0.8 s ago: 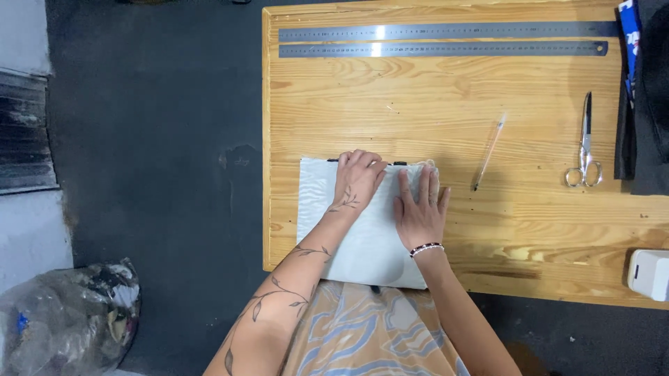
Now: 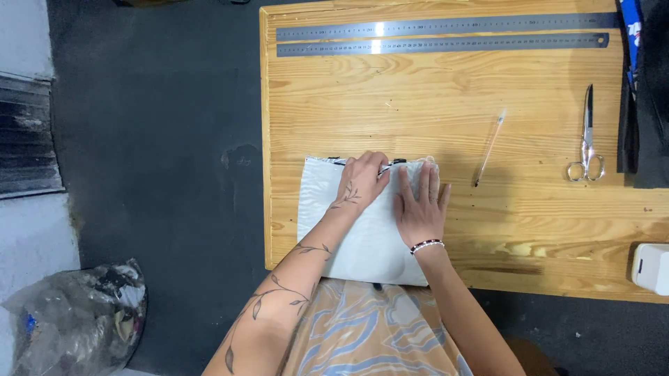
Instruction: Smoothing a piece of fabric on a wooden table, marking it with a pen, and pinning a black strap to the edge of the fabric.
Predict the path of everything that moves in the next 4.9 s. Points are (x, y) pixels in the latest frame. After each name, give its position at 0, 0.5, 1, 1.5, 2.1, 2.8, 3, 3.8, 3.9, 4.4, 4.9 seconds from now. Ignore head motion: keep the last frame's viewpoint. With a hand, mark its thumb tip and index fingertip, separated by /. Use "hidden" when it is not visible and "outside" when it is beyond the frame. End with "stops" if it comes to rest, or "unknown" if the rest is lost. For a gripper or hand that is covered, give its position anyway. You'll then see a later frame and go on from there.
left hand: (389, 174)/(385, 165) (400, 171)/(396, 165) (398, 167)/(398, 159) (401, 166)/(404, 158) (402, 169)/(403, 161) (399, 166)/(401, 159) (401, 167)/(402, 160) (401, 166)/(404, 158) (402, 166)/(404, 158) (394, 173)/(396, 163) (395, 172)/(398, 164)

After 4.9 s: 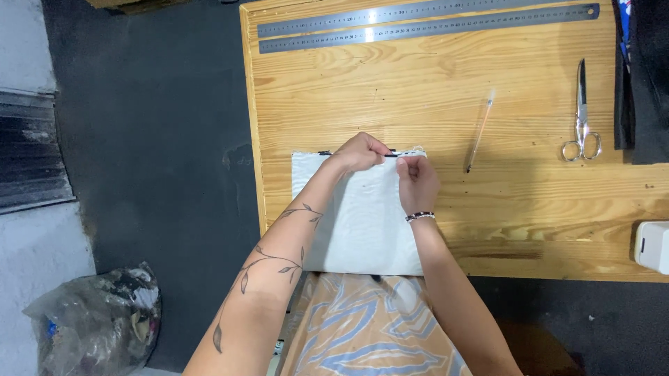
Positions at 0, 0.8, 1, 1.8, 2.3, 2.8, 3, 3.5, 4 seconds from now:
left hand: (387, 163)/(391, 154) (339, 178)/(338, 155) (319, 178)/(318, 158) (318, 171)/(309, 163) (316, 169)/(307, 166) (318, 166)/(309, 155) (322, 166)/(308, 149) (342, 194)/(317, 163) (341, 201)/(321, 162)
right hand: (401, 161)/(403, 164) (379, 184)/(375, 167) (376, 185)/(374, 166) (375, 189)/(379, 161) (371, 187)/(379, 158) (360, 160)/(364, 154) (361, 155)/(365, 155) (364, 154)/(368, 154) (330, 174)/(319, 158)

